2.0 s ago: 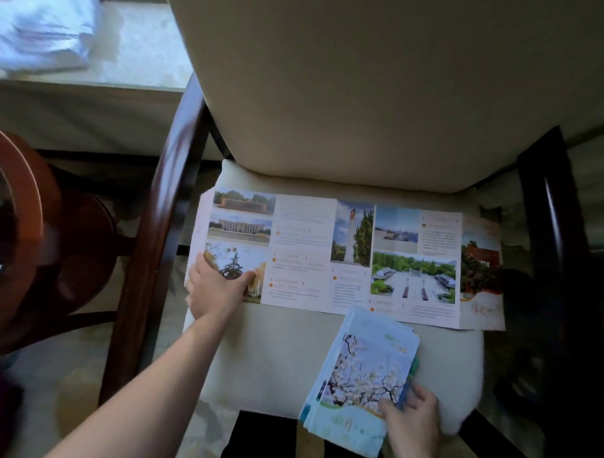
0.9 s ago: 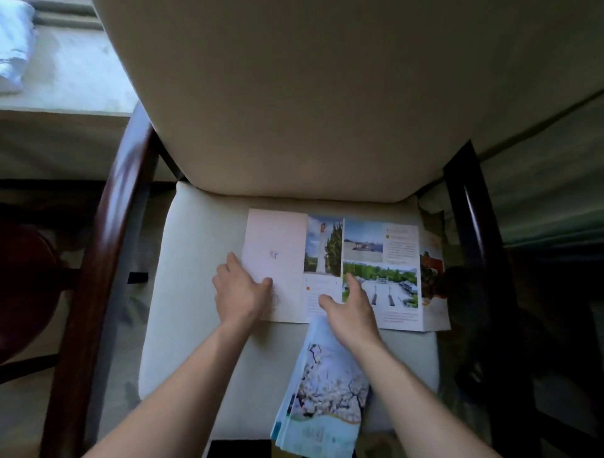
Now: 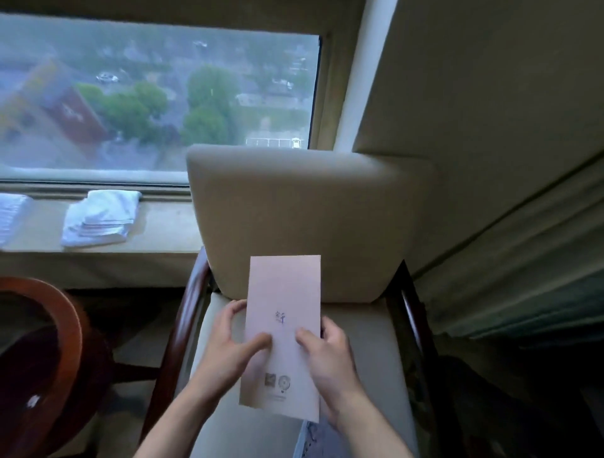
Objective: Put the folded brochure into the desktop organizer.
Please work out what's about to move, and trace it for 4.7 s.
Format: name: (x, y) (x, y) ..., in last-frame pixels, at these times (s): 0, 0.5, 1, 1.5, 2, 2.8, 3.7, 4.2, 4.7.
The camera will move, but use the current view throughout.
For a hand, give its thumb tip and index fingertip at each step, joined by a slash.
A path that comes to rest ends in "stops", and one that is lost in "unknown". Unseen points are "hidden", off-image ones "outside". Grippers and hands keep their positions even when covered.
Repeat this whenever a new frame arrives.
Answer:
pink folded brochure: (282, 335) (294, 345) (293, 349) (340, 357) (333, 457) outside (320, 393) (325, 364) (492, 349)
brochure stack with blossom cover: (319, 441) (319, 441) (319, 441) (319, 441) (322, 444) (326, 449) (319, 378) (330, 358) (501, 352)
left hand: (274, 336)/(255, 304) (273, 352)/(287, 334) (270, 346)/(279, 331) (339, 377)/(332, 346) (315, 450)/(308, 437) outside/(306, 451) (302, 387)/(302, 365) (304, 372)/(303, 359) (466, 350)/(482, 321)
right hand: (297, 335)/(288, 322) (328, 339)/(354, 317) (325, 344)/(321, 319) (350, 352)/(336, 343) outside/(356, 440) outside (334, 397)/(339, 385) (342, 384)/(348, 370) (521, 392)/(568, 356)

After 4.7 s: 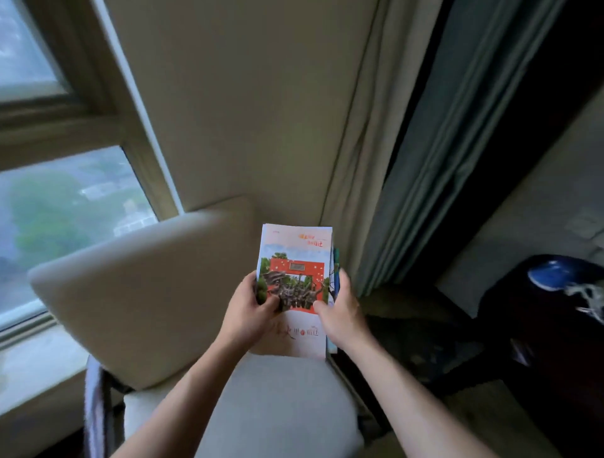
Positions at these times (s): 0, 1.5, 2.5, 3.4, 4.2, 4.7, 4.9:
pink folded brochure: (293, 289) outside outside outside outside outside outside
brochure stack with blossom cover: (304, 288) outside outside outside hidden hidden hidden
left hand: (275, 297)/(277, 277) outside outside outside outside outside outside
right hand: (319, 302)/(335, 271) outside outside outside outside outside outside

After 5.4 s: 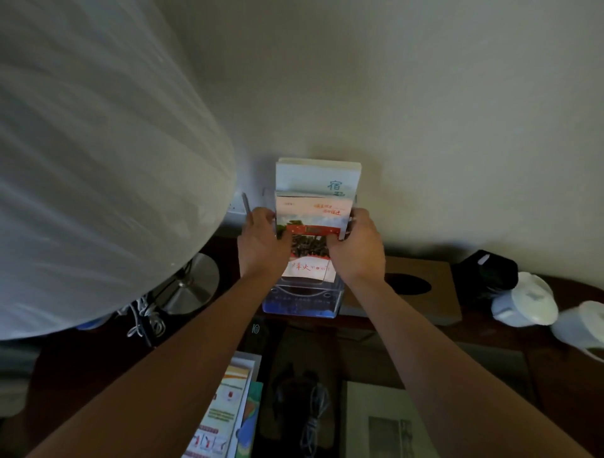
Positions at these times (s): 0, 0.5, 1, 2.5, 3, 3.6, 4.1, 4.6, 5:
pink folded brochure: (311, 238) (294, 266) stops
leaflet bunch with yellow and red cover: (225, 408) (225, 408) (223, 423) (311, 211) (305, 225) (306, 241) stops
brochures with blue and peach cover: hidden hidden hidden (227, 404) (227, 404) (227, 404) (227, 404) (227, 404) (225, 429)
left hand: (288, 229)/(275, 219) (233, 312)/(229, 300) (193, 416)/(180, 393) (285, 213)/(274, 188) (287, 228)/(278, 213) (291, 240)/(272, 232) (275, 252)/(250, 246) (194, 399)/(179, 383) (201, 408)/(183, 395)
right hand: (328, 233)/(345, 212) (285, 332)/(297, 315) (224, 427)/(263, 393) (327, 228)/(341, 205) (325, 231)/(335, 218) (323, 244)/(347, 228) (331, 272)/(354, 267) (253, 415)/(277, 392) (236, 420)/(260, 400)

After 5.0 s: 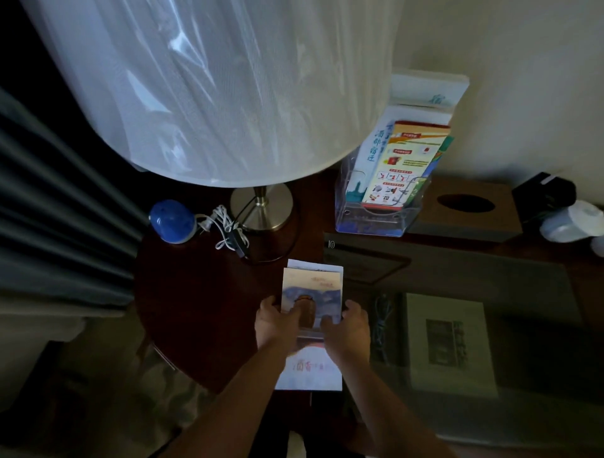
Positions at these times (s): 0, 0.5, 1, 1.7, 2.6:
brochures with blue and peach cover: (311, 326) (312, 314) (316, 286) (409, 181) (382, 187)
left hand: (301, 303)/(276, 297) (286, 293)/(289, 281) (291, 288)/(300, 261) (369, 186)/(370, 178) (371, 179)/(363, 170)
right hand: (327, 315)/(343, 301) (327, 311)/(334, 302) (329, 296)/(330, 269) (424, 188)/(426, 182) (408, 181)/(415, 175)

